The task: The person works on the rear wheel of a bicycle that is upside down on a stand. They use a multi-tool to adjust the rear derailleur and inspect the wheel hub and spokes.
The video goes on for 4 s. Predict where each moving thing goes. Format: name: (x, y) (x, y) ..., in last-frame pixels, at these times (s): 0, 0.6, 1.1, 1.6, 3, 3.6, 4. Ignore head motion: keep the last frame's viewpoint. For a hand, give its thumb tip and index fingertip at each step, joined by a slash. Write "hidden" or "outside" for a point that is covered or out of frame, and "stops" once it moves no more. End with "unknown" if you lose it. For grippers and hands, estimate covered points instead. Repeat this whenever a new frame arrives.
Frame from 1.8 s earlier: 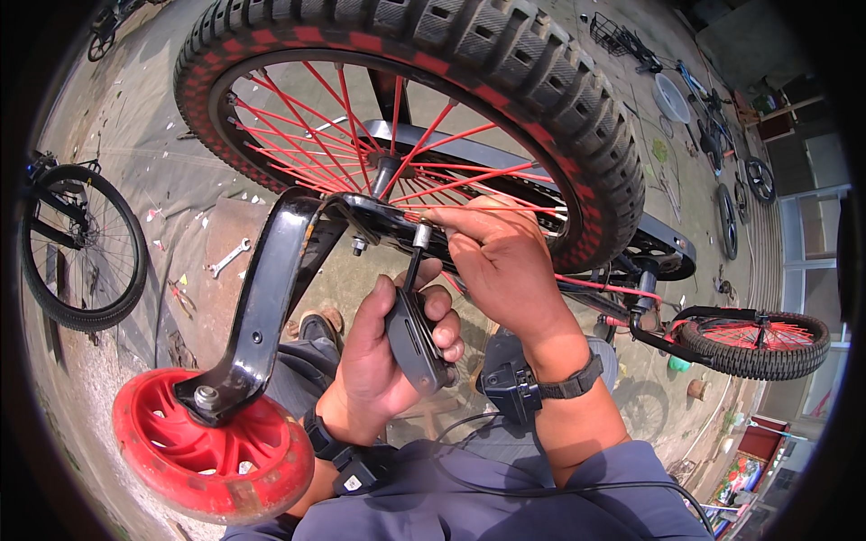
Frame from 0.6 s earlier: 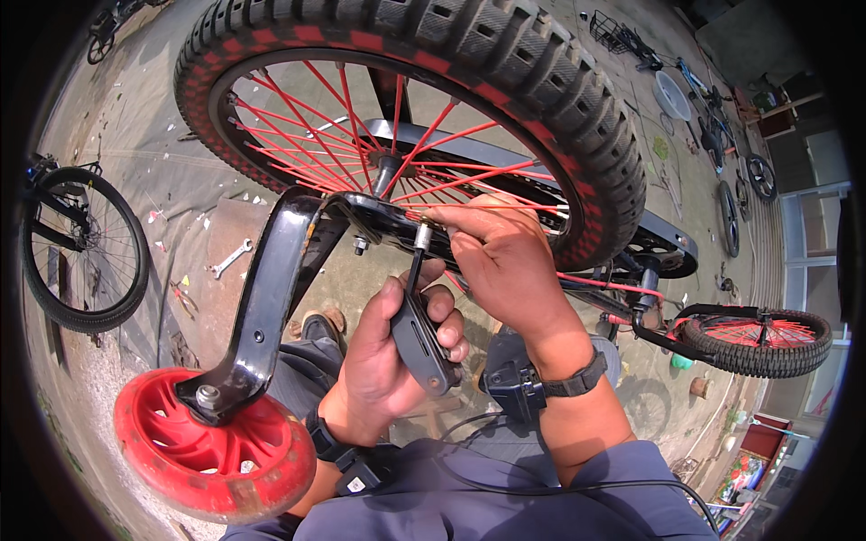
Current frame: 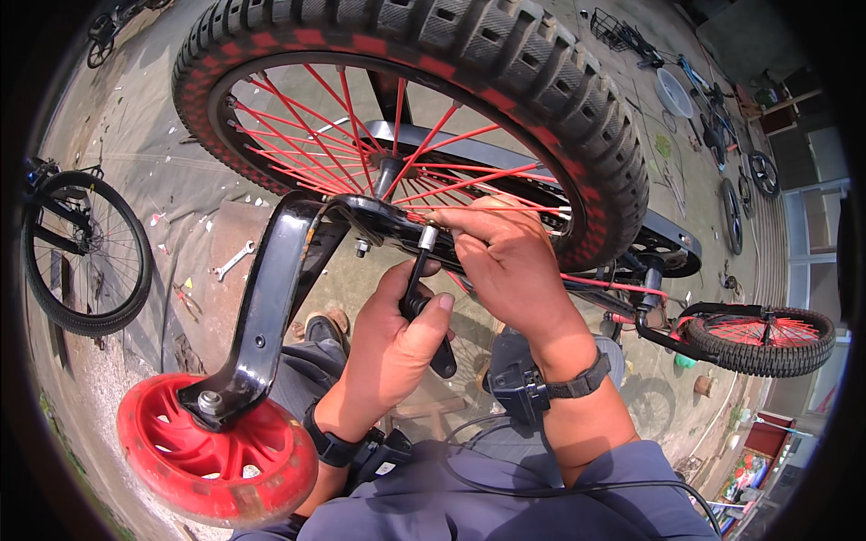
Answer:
black folding multi-tool: (428, 325) (418, 336) (415, 307) (415, 292) (528, 381) (505, 380) (498, 381)
small silver socket bit: (428, 238) (423, 237) (426, 236) (425, 231) (504, 333) (474, 337) (465, 337)
left hand: (449, 297)/(437, 267) (430, 302)/(430, 273) (452, 299)/(430, 283) (444, 298)/(415, 272) (177, 328)/(180, 310) (184, 78)/outside (203, 86)/(191, 33)
right hand: (459, 242)/(440, 217) (453, 242)/(432, 215) (440, 218)/(437, 220) (436, 215)/(438, 213) (508, 411)/(516, 384) (492, 411)/(494, 379) (485, 411)/(489, 382)

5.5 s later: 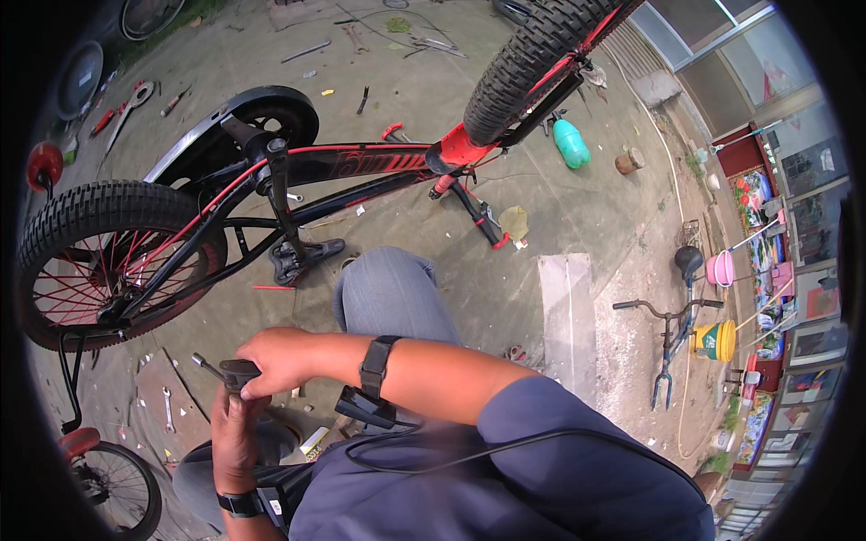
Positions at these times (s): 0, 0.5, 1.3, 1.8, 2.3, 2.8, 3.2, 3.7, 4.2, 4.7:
black folding multi-tool: (238, 373) (241, 370) (261, 369) (263, 365) (261, 366) (260, 367) (259, 367) (188, 413) (178, 428) (173, 434)
small silver socket bit: (198, 358) (204, 350) (216, 354) (219, 351) (219, 347) (218, 348) (214, 353) (136, 384) hidden hidden
left hand: (228, 394)/(241, 369) (231, 379)/(245, 366) (211, 393)/(222, 381) (234, 384)/(248, 373) (257, 375)/(269, 361) (255, 376)/(269, 362) (254, 374)/(266, 362) (159, 398)/(167, 389) (150, 415)/(152, 399) (149, 421)/(151, 411)
right hand: (250, 397)/(250, 374) (258, 392)/(253, 377) (268, 392)/(264, 368) (271, 386)/(269, 364) (270, 386)/(266, 367) (270, 387)/(261, 369) (269, 386)/(251, 366) (141, 327)/(142, 317) (123, 285)/(128, 278) (120, 280)/(123, 275)

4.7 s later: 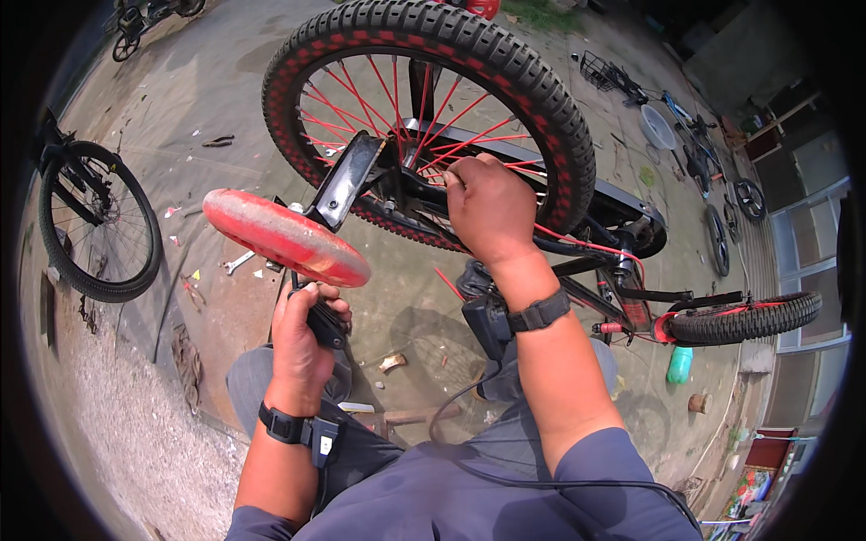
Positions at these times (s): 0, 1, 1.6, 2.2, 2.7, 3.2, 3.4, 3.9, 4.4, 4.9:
black folding multi-tool: (325, 322) (352, 326) (405, 318) (434, 271) (431, 259) (440, 268) (439, 268) (433, 267) stops
small silver socket bit: hidden hidden (409, 236) (435, 194) stops
left hand: (310, 286)/(319, 280) (346, 285)/(350, 278) (400, 274)/(409, 272) (411, 222)/(442, 227) (407, 210)/(444, 215) (421, 216)/(446, 225) (420, 215)/(445, 224) (415, 214)/(444, 221) stops
right hand: (449, 177)/(454, 177) (470, 189)/(473, 178) (465, 200)/(468, 189) (456, 191)/(457, 183) (456, 191)/(457, 184) (459, 190)/(462, 189) (458, 191)/(460, 189) (465, 201)/(467, 182) (511, 217)/(510, 207) (511, 210)/(509, 203)

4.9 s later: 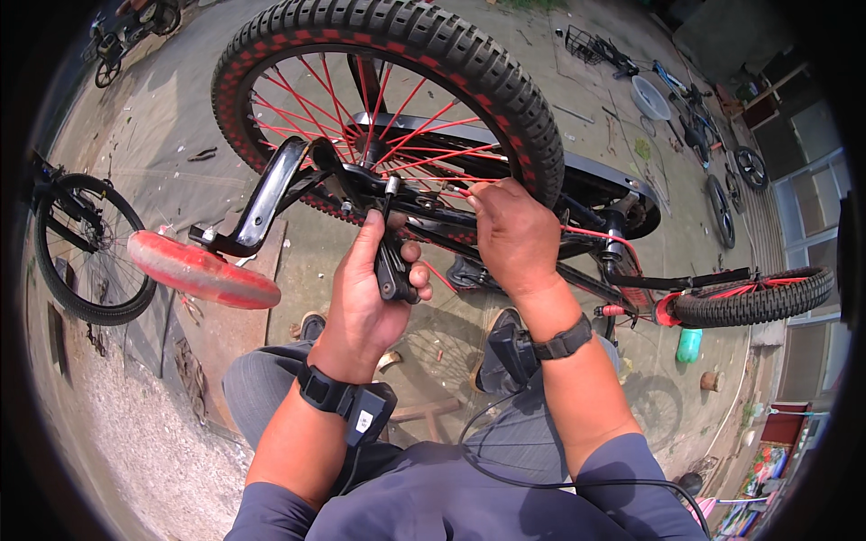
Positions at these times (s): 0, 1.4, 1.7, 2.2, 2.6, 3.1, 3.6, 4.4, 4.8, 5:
black folding multi-tool: (392, 268) (389, 269) (389, 268) (377, 265) (377, 264) (378, 299) (363, 311) (366, 326) stops
small silver socket bit: (392, 185) (391, 185) (393, 184) (388, 185) (388, 186) (396, 218) (379, 236) (381, 255) stops
left hand: (366, 214)/(399, 220) (364, 214)/(396, 221) (363, 212)/(397, 221) (355, 212)/(392, 218) (353, 214)/(394, 215) (357, 247)/(400, 251) (342, 265)/(380, 269) (350, 282)/(381, 286) stops
right hand: (479, 198)/(475, 191) (477, 202)/(474, 194) (483, 205)/(478, 197) (478, 204)/(475, 195) (476, 203)/(474, 195) (475, 201)/(471, 196) (476, 203)/(473, 197) (450, 195)/(455, 185) stops

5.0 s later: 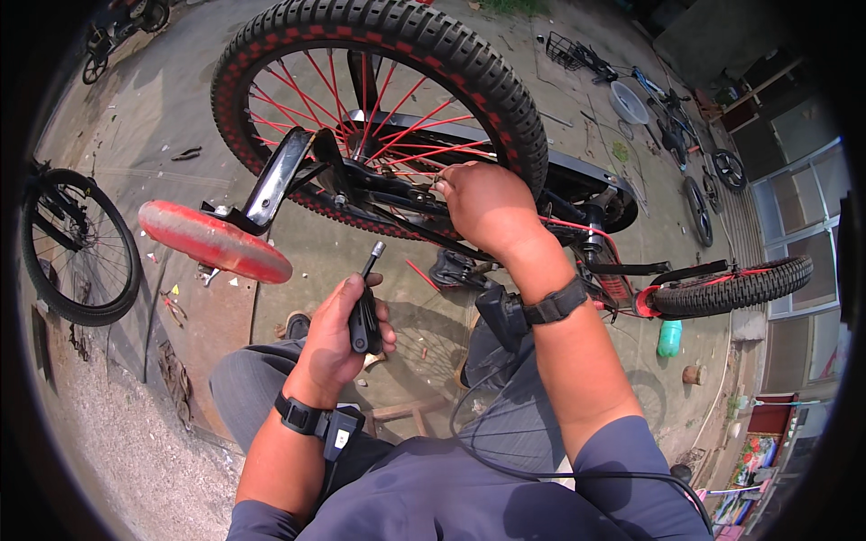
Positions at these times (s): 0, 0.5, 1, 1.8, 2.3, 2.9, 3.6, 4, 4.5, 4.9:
black folding multi-tool: (364, 322) (367, 323) (368, 323) (367, 323) (369, 324) (370, 325) (417, 325) stops
small silver socket bit: (377, 249) (383, 249) (382, 250) (381, 249) (381, 250) (383, 250) (443, 288) (446, 285) (450, 276) (448, 276)
left hand: (350, 276)/(377, 280) (355, 277)/(380, 280) (357, 278)/(380, 280) (355, 278)/(379, 280) (354, 278)/(380, 280) (355, 279)/(382, 279) (441, 335)/(408, 289) (445, 338)/(409, 283) (439, 340)/(406, 293) (438, 340)/(406, 294)
right hand: (440, 188)/(446, 186) (443, 190)/(448, 183) (441, 188)/(448, 182) (456, 190)/(455, 179) (441, 185)/(444, 179) (462, 200)/(461, 181) (434, 294)/(420, 299) (432, 293)/(426, 300) (439, 284)/(432, 289) (437, 285)/(430, 289)

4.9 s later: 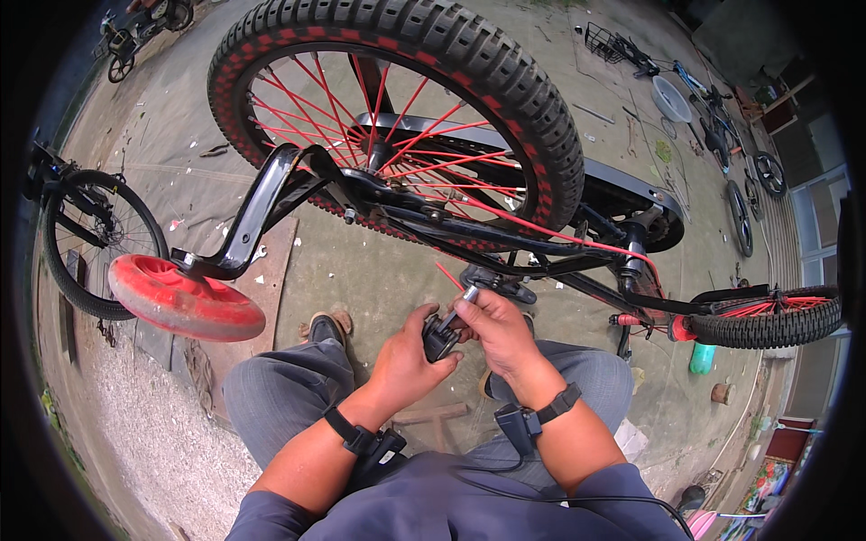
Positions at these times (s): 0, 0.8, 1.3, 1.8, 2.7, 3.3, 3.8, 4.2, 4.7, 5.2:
black folding multi-tool: (438, 337) (433, 341) (425, 374) (380, 427) (370, 450) (371, 395) (428, 389) (426, 398) (417, 400) (434, 416)
small silver socket bit: (471, 293) (466, 294) (463, 326) (499, 360) (442, 425) hidden hidden hidden hidden hidden
left hand: (457, 359)/(427, 309) (436, 357)/(424, 316) (450, 394)/(422, 346) (360, 407)/(421, 413) (331, 411)/(404, 445) (339, 371)/(394, 379) (413, 421)/(376, 350) (433, 421)/(393, 354) (429, 423)/(399, 366) (402, 432)/(417, 384)
right hand: (458, 303)/(451, 307) (449, 321)/(450, 277) (463, 323)/(451, 326) (494, 350)/(479, 342) (392, 441)/(393, 390) (394, 447)/(380, 400) (462, 392)/(457, 406) (432, 432)/(445, 404) (413, 429)/(439, 409) (450, 408)/(467, 407)

